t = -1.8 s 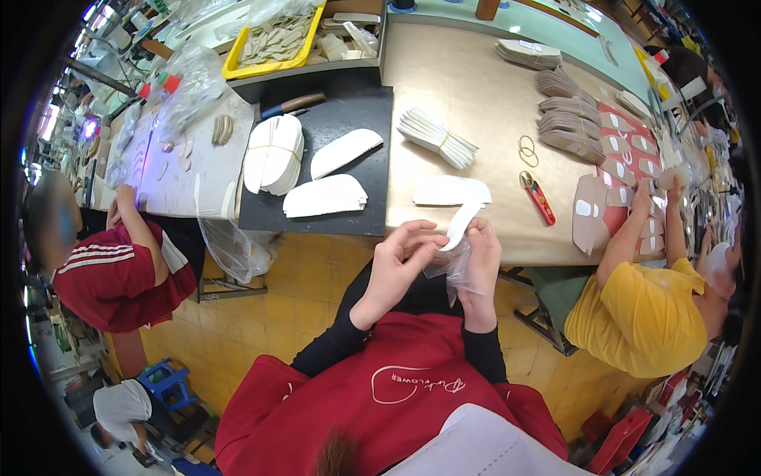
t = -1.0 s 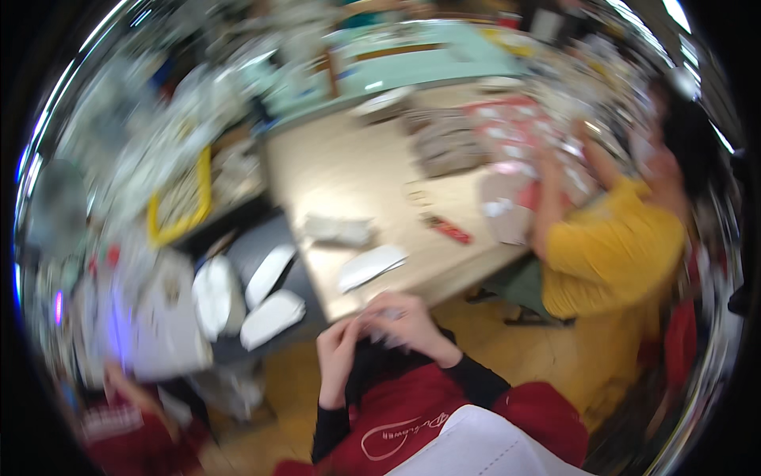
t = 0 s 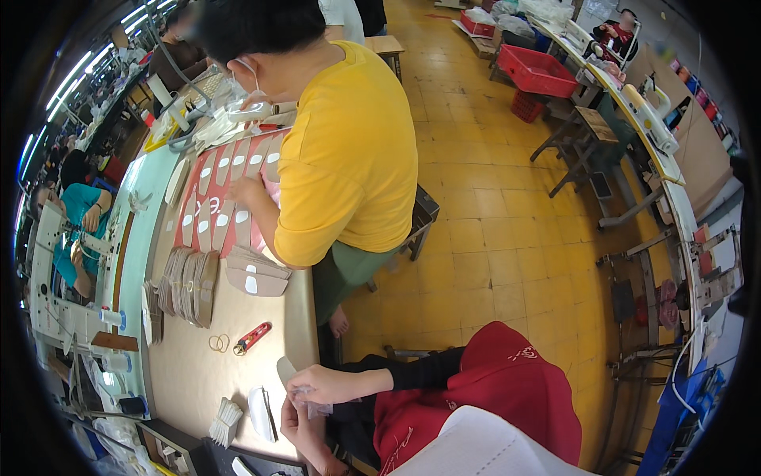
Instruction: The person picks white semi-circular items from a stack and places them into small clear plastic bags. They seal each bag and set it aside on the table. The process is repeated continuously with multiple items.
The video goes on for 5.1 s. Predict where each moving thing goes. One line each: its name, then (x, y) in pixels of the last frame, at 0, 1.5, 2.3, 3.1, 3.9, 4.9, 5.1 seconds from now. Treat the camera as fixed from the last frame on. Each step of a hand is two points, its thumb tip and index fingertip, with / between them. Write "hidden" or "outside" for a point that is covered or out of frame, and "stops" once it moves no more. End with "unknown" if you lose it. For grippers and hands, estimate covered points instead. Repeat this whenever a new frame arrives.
white semi-circular piece: (289, 375) (306, 393) (317, 385) (277, 470) outside stops
bunch of clear plastic film: (315, 405) (313, 368) (321, 358) (318, 351) (327, 390) (301, 436) (301, 435)
left hand: (298, 400)/(293, 390) (305, 414)/(298, 401) (322, 411)/(313, 398) outside (282, 419)/(271, 420) (268, 441)/(273, 428) (269, 456)/(274, 428)
right hand: (297, 399)/(294, 395) (301, 379)/(290, 363) (309, 358)/(305, 353) (289, 333)/(288, 333) (297, 384)/(296, 382) (285, 435)/(275, 437) (283, 433)/(274, 433)

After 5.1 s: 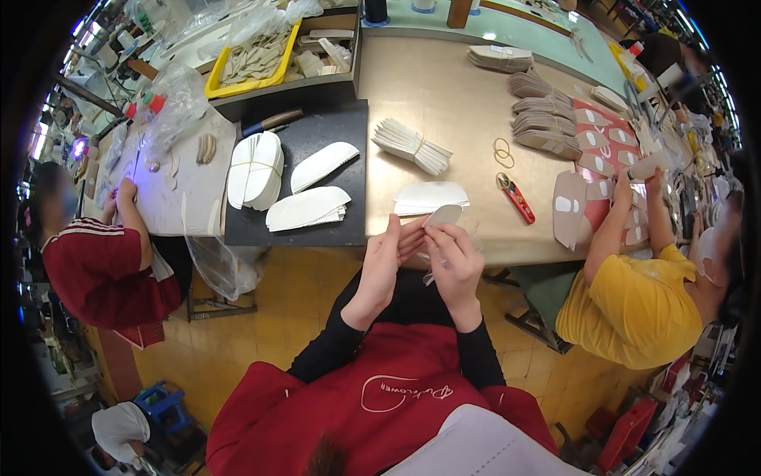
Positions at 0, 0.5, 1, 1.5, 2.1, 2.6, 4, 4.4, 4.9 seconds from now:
white semi-circular piece: (440, 219) (445, 224) (439, 236) (442, 232) (437, 236) (406, 230) (392, 230) stops
bunch of clear plastic film: (433, 264) (439, 259) (444, 264) (441, 268) (441, 266) (425, 251) hidden hidden (499, 426)
white thread spool with blue base: (424, 4) (424, 4) (424, 4) (424, 4) (424, 4) (424, 4) (388, 8) (469, 101) (542, 466)
left hand: (393, 215)/(424, 219) (408, 233)/(425, 226) (416, 235)/(428, 236) (418, 239)/(427, 230) (420, 248)/(425, 233) (381, 224)/(386, 218) (365, 219)/(363, 216) (367, 209)/(365, 209) (390, 196)/(389, 186)
right hand: (429, 238)/(432, 228) (430, 238)/(433, 232) (433, 243)/(435, 239) (433, 243)/(436, 239) (431, 242)/(434, 240) (421, 229)/(421, 224) (411, 24)/(416, 9) (455, 107)/(482, 76) (526, 440)/(529, 431)

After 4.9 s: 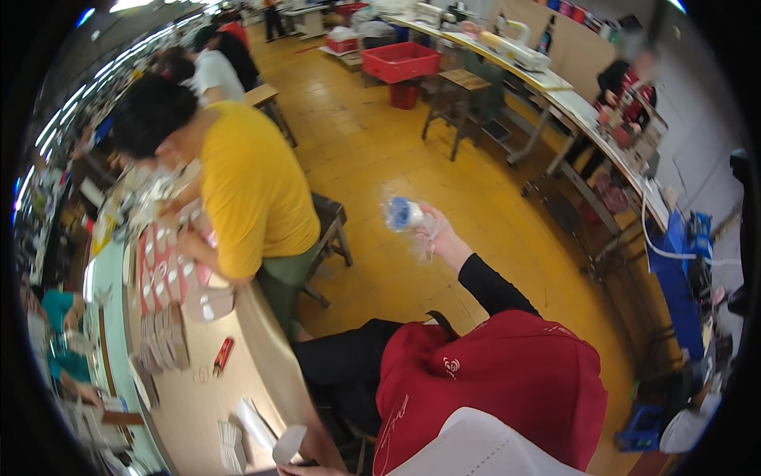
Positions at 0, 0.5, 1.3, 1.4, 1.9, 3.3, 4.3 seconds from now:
white semi-circular piece: (289, 444) (259, 398) (257, 374) (256, 380) (308, 387) outside (298, 435)
bunch of clear plastic film: (422, 242) (472, 275) (501, 126) (467, 157) (397, 250) hidden (288, 428)
white thread spool with blue base: (404, 214) (483, 246) (572, 59) (572, 59) hidden hidden hidden
left hand: (270, 455)/(267, 455) (253, 391)/(248, 389) (234, 379)/(231, 374) (230, 394)/(226, 387) (289, 413)/(285, 407) outside (288, 444)/(286, 441)
right hand: (422, 204)/(411, 208) (487, 258)/(477, 253) (512, 100)/(522, 107) (472, 130)/(476, 130) (373, 238)/(360, 217) outside (278, 438)/(277, 437)

